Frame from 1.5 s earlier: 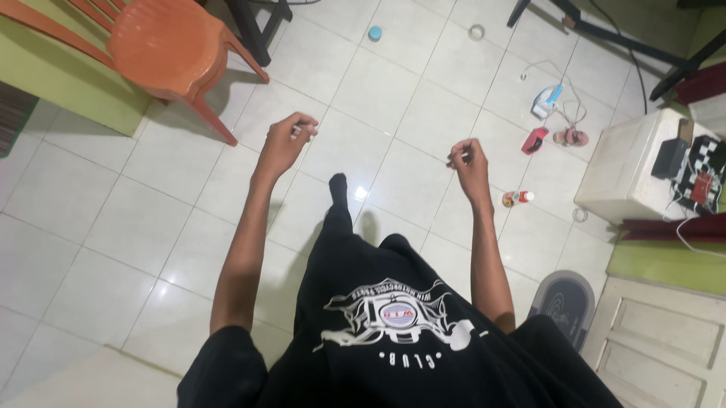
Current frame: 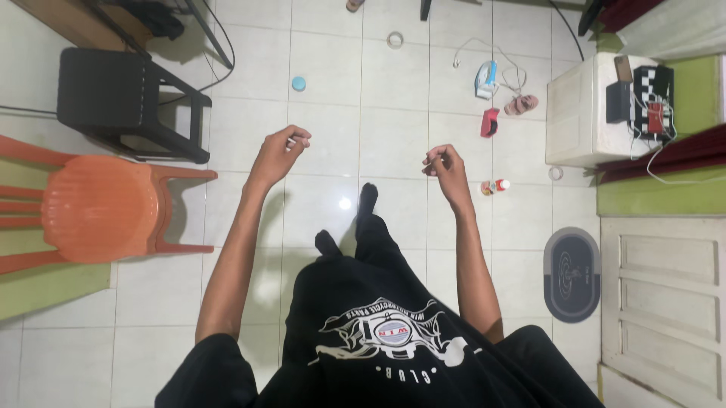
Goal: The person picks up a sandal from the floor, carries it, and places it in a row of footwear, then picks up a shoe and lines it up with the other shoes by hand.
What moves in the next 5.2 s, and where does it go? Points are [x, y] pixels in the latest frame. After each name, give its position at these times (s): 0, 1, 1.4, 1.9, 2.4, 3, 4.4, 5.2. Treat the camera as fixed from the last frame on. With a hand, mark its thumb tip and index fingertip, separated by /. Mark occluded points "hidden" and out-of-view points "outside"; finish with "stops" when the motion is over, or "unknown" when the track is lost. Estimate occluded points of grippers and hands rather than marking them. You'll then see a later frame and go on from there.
left hand: [302, 141]/[308, 137] [342, 6]/[346, 8] outside/[342, 0] outside outside outside outside outside
right hand: [433, 154]/[430, 157] [476, 36]/[473, 36] [490, 16]/[485, 19] outside/[481, 6] outside outside outside outside

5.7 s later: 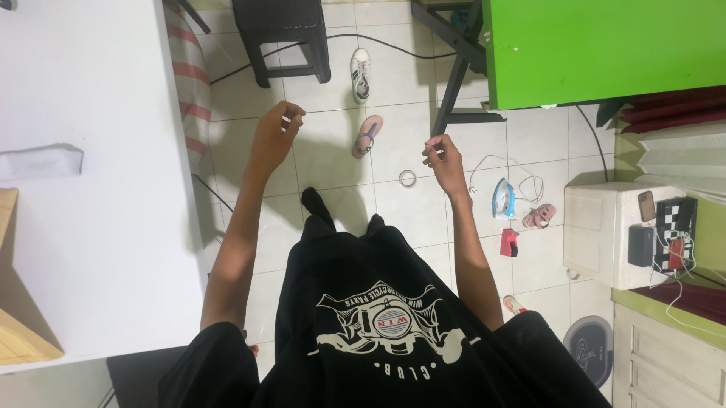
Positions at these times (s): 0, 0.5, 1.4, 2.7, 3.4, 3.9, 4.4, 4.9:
white sneaker with green stripes: [360, 75] [360, 75] [365, 82] [387, 39] [388, 41] [291, 42] [207, 97] [162, 137]
left hand: [300, 118]/[301, 114] [294, 92]/[295, 85] [312, 110]/[312, 107] [345, 50]/[345, 42] [365, 37]/[364, 22] [261, 60]/[256, 58] [176, 137]/[168, 139] [140, 189]/[129, 188]
right hand: [429, 147]/[428, 145] [403, 128]/[402, 125] [365, 106]/[370, 92] [426, 68]/[428, 54] [457, 58]/[457, 41] [361, 32]/[350, 12] [266, 63]/[247, 57] [196, 84]/[178, 83]

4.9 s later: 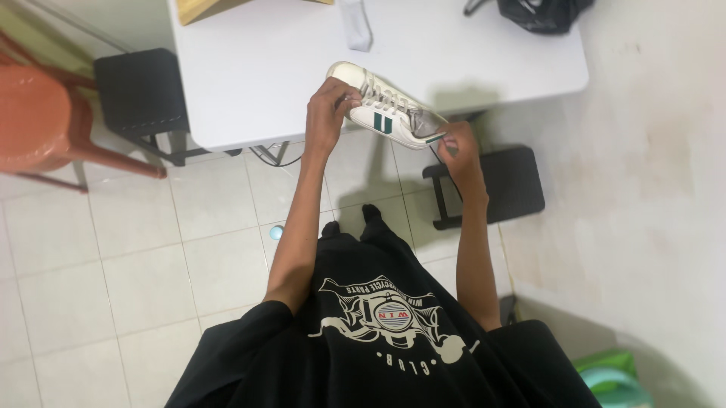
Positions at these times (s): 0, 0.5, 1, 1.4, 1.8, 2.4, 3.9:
white sneaker with green stripes: [386, 107] [354, 85] [308, 98] [266, 139] [209, 197] [100, 273] outside
left hand: [355, 103]/[356, 96] [324, 82]/[322, 81] [280, 102]/[276, 101] [242, 147]/[238, 146] [178, 217]/[172, 219] [144, 264]/[131, 281] outside
right hand: [439, 142]/[440, 129] [416, 102]/[412, 93] [369, 93]/[363, 79] [321, 128]/[317, 119] [257, 168]/[258, 167] [153, 249]/[156, 247] outside/[9, 360]

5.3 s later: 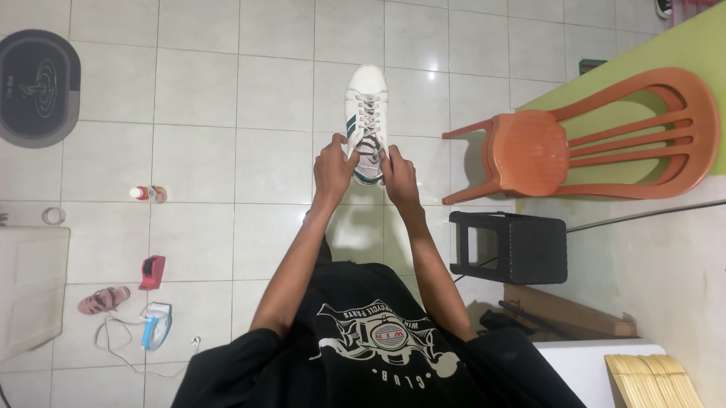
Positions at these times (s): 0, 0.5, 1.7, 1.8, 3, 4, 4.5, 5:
white sneaker with green stripes: [366, 120] [343, 79] outside outside outside outside outside outside
left hand: [356, 154]/[345, 143] [328, 109]/[326, 102] outside outside outside outside outside outside
right hand: [381, 151]/[384, 161] [359, 113]/[361, 122] outside outside outside outside outside outside

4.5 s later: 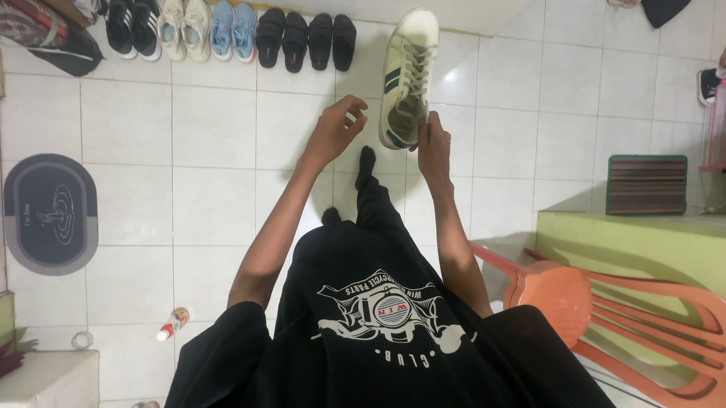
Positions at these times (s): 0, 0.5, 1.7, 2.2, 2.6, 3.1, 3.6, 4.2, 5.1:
white sneaker with green stripes: [408, 79] [430, 11] outside outside [384, 21] [370, 49] [367, 49] [374, 29] [374, 29]
left hand: [364, 119]/[363, 108] [366, 32]/[364, 23] outside outside [341, 39]/[341, 27] [341, 50]/[342, 32] [341, 54]/[344, 36] [356, 23]/[357, 5] outside
right hand: [421, 118]/[418, 126] [442, 51]/[440, 62] [434, 8]/[433, 12] [411, 13]/[412, 16] [391, 44]/[392, 46] [377, 60]/[377, 61] [373, 58]/[374, 60] [391, 33]/[391, 32] outside

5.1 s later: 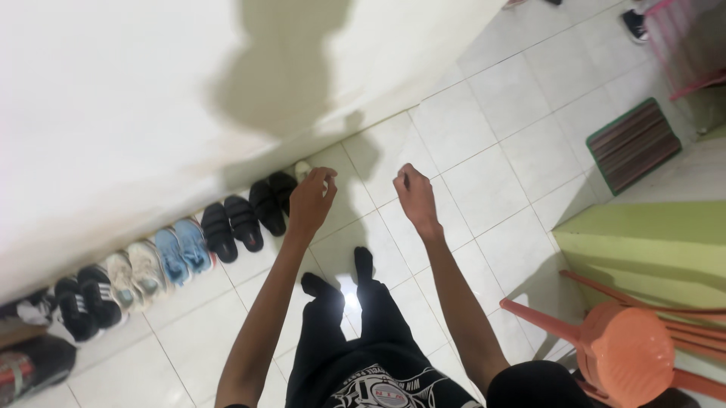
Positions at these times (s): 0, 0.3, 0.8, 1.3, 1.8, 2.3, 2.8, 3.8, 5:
left hand: [333, 183]/[334, 174] [340, 188]/[337, 176] [381, 178]/[377, 171] [454, 142]/[449, 135] [504, 121]/[497, 113] [532, 102]/[529, 94] [592, 49]/[588, 43] [650, 9]/outside outside
right hand: [400, 174]/[402, 179] [431, 196]/[432, 197] [479, 193]/[483, 192] [558, 185]/[556, 188] [609, 168]/[599, 183] [617, 160]/[614, 162] [665, 117]/[656, 122] [703, 75]/[700, 78] outside

